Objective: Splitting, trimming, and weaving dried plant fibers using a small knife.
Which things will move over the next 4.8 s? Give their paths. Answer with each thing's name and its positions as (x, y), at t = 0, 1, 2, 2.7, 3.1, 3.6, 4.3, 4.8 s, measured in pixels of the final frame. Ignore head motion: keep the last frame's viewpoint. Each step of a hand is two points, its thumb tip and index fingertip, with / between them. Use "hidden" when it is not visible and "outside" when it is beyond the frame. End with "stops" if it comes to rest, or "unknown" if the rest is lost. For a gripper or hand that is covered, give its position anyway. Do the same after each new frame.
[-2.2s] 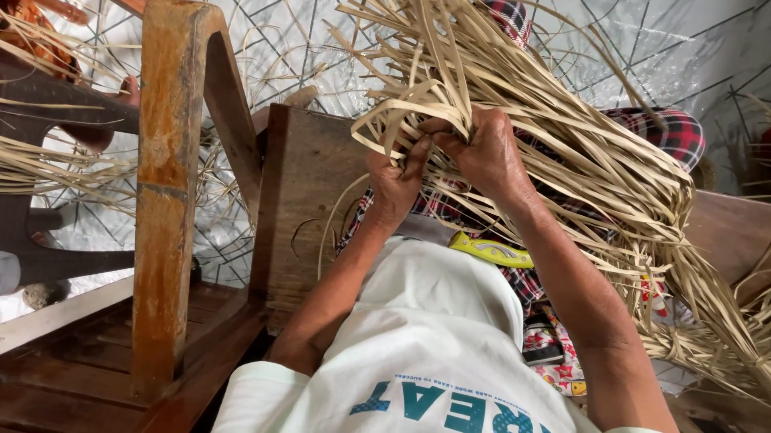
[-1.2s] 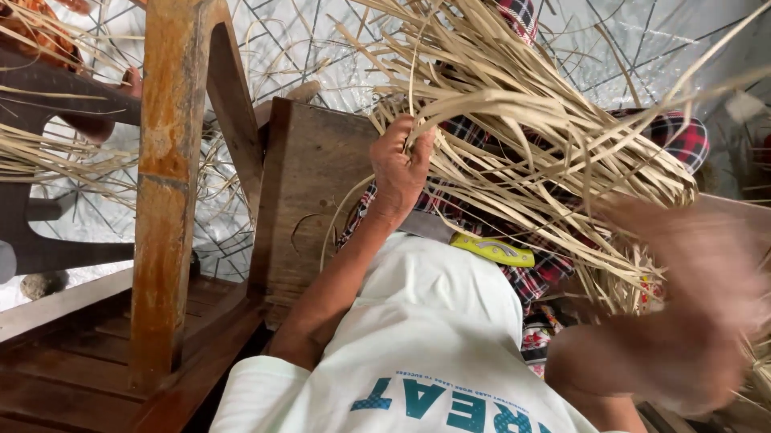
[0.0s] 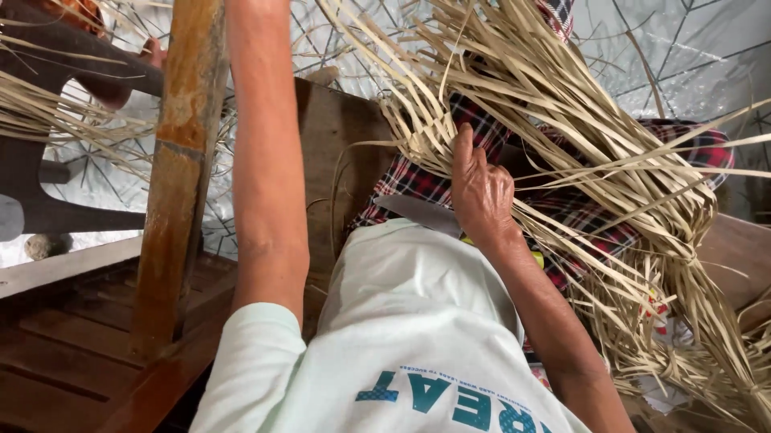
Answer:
partly woven fiber piece: (431, 140) (436, 137) (438, 128) (446, 131) (448, 129) (444, 127) (443, 132) (448, 139)
left hand: outside (407, 130)/(398, 134) (416, 129)/(412, 138) (423, 136)/(417, 146) (421, 139)/(418, 143) (424, 136)/(420, 137) (425, 139)/(414, 140) (424, 131)/(417, 124)
right hand: (472, 172)/(469, 125) (524, 192)/(508, 160) (437, 186)/(423, 195) (487, 161)/(472, 143) (610, 241)/(585, 257) (429, 158)/(467, 121) (486, 143)/(493, 148) (488, 196)/(478, 174)

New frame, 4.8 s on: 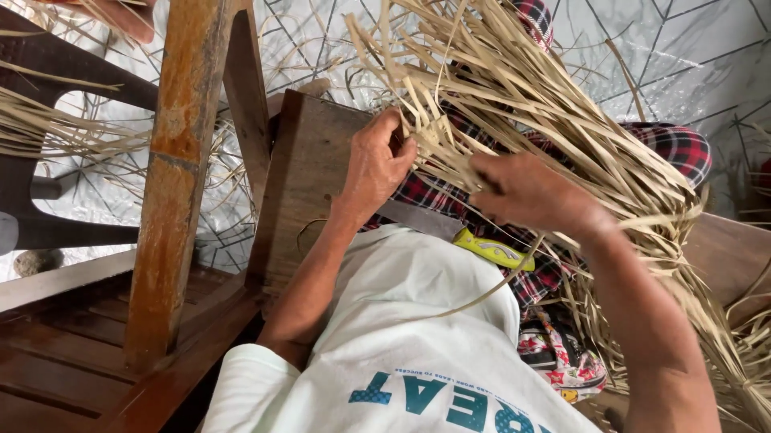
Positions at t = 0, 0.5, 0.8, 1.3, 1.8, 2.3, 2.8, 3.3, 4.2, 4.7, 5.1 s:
partly woven fiber piece: (438, 144) (438, 149) (433, 147) (439, 154) (430, 165) (431, 166) (434, 151) (444, 142) (453, 144) (444, 140) (434, 128)
large tied bundle of dried fibers: (590, 142) (590, 142) (590, 142) (590, 142) (590, 142) (590, 142) (590, 142) (590, 142) (590, 142) (620, 155) (629, 155)
left hand: (414, 137)/(408, 130) (425, 136)/(415, 147) (411, 121)/(401, 148) (423, 143)/(417, 147) (427, 135)/(424, 125) outside/(346, 21) (288, 62)/(329, 60) (430, 134)/(430, 119) (419, 155)/(409, 140) (405, 154)/(395, 133) (410, 97)/(433, 105)
right hand: (480, 199)/(469, 177) (462, 188)/(460, 185) (526, 223)/(513, 213) (603, 297)/(640, 217) (418, 193)/(448, 143) (419, 192)/(451, 143) (422, 175)/(459, 127) (448, 177)/(469, 127) (514, 151)/(567, 44) (553, 108)/(561, 78) (577, 96)/(584, 70)

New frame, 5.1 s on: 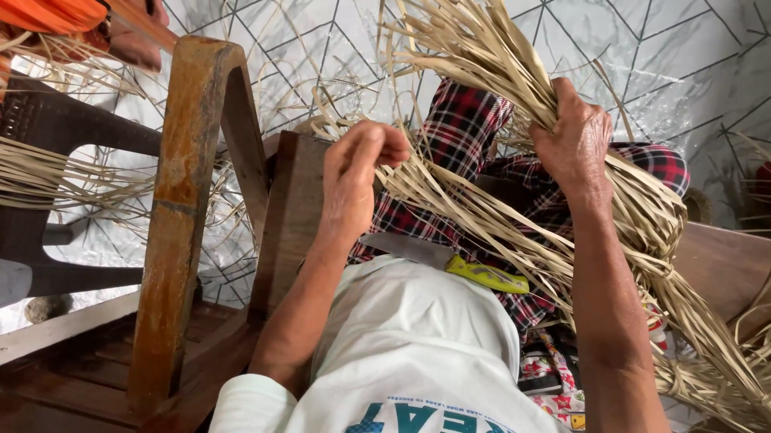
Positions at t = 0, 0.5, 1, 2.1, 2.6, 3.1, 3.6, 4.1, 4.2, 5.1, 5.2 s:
large tied bundle of dried fibers: (600, 171) (602, 174) (587, 174) (596, 178) (579, 171) (576, 172) (575, 170) (576, 173) stops
left hand: (380, 137)/(403, 142) (466, 77)/(471, 78) (299, 45)/(327, 11) (468, 151)/(445, 101) (371, 66)/(375, 68) (331, 57)/(345, 37) (337, 64)/(334, 45) (377, 77)/(372, 76) (384, 81)/(376, 78) (375, 75)/(370, 75) (372, 75)/(366, 73)
right hand: (545, 120)/(549, 96) (533, 132)/(543, 112) (512, 143)/(521, 117) (517, 141)/(530, 115) (514, 147)/(524, 120) (512, 148)/(519, 123) stops

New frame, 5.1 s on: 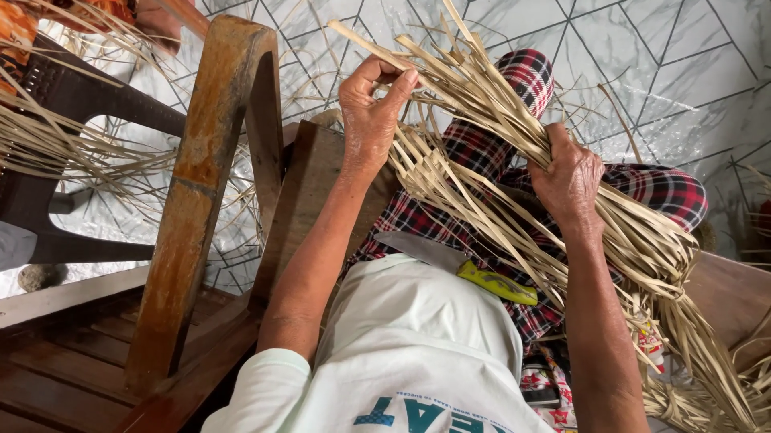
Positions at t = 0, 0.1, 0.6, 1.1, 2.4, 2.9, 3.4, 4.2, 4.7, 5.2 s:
single long fiber strip: (434, 84) (435, 85) (410, 83) (364, 51) (428, 100) (353, 69) (344, 87) (328, 124) (44, 77) (396, 155)
left hand: (416, 77)/(411, 76) (413, 76)/(407, 73) (342, 44)/(337, 37) (344, 51)/(345, 28) (450, 93)/(475, 110) (66, 10)/outside unknown
right hand: (537, 161)/(546, 140) (536, 160)/(546, 140) (535, 161)/(545, 140) (534, 162)/(542, 140) (531, 167)/(542, 141) (532, 166)/(542, 142) (529, 164)/(544, 141) (530, 161)/(545, 142) (529, 160)/(545, 139) (505, 176)/(558, 107)

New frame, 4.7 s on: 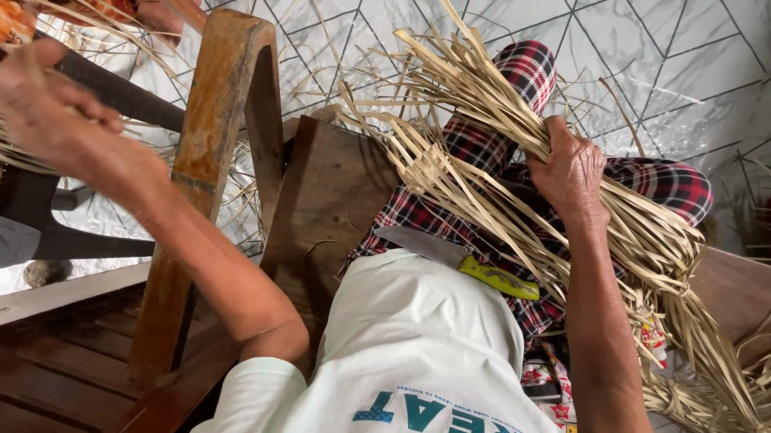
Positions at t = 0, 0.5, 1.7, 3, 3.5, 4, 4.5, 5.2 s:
single long fiber strip: (36, 70) (397, 149) (471, 202) (480, 188) (430, 158) (448, 107) (488, 122) (479, 119)
left hand: (38, 84)/(62, 57) (401, 138)/(410, 155) (484, 198)/(485, 204) (494, 257)/(498, 249) (408, 187)/(413, 198) (384, 204)/(387, 210) (362, 193)/(364, 203) (309, 178)/(308, 185)
right hand: (532, 154)/(548, 133) (508, 170)/(562, 99) (527, 191)/(503, 183) (480, 182)/(462, 193) (430, 160)/(411, 151) outside (578, 57)/(560, 66) (604, 62)/(583, 69)

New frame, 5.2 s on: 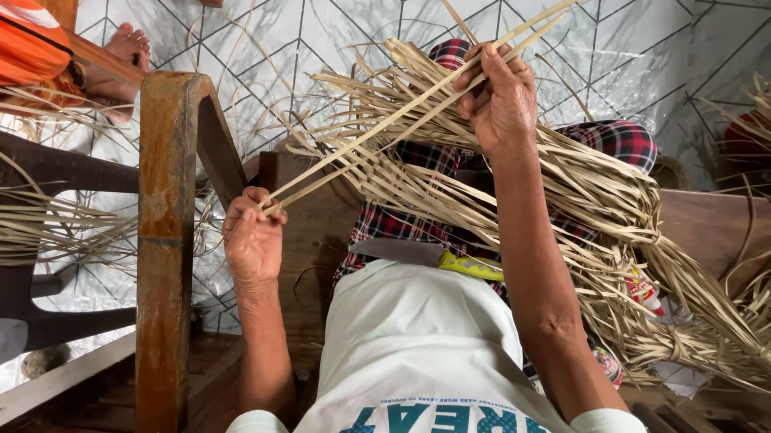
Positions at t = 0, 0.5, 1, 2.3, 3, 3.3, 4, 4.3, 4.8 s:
single long fiber strip: (398, 123) (377, 126) (326, 120) (366, 134) (381, 128) (371, 126) (411, 160) (381, 227) (244, 180)
knife with yellow-green handle: (441, 259) (441, 259) (441, 259) (430, 258) (436, 240) (431, 250) (392, 223) (413, 221) (506, 210)
left hand: (256, 213)/(256, 220) (220, 214)/(230, 219) (201, 223)/(207, 224) (318, 206)/(330, 216) (348, 203)/(358, 211) (338, 201)/(347, 212) (383, 236)/(381, 245) (355, 228)/(351, 236) (126, 169)/(133, 191)
right hand: (494, 47)/(478, 57) (487, 47)/(473, 56) (476, 56)/(464, 66) (405, 258)/(410, 246) (421, 235)/(419, 234) (414, 245)/(413, 248) (381, 235)/(387, 231) (399, 222)/(405, 220) (509, 175)/(507, 176)

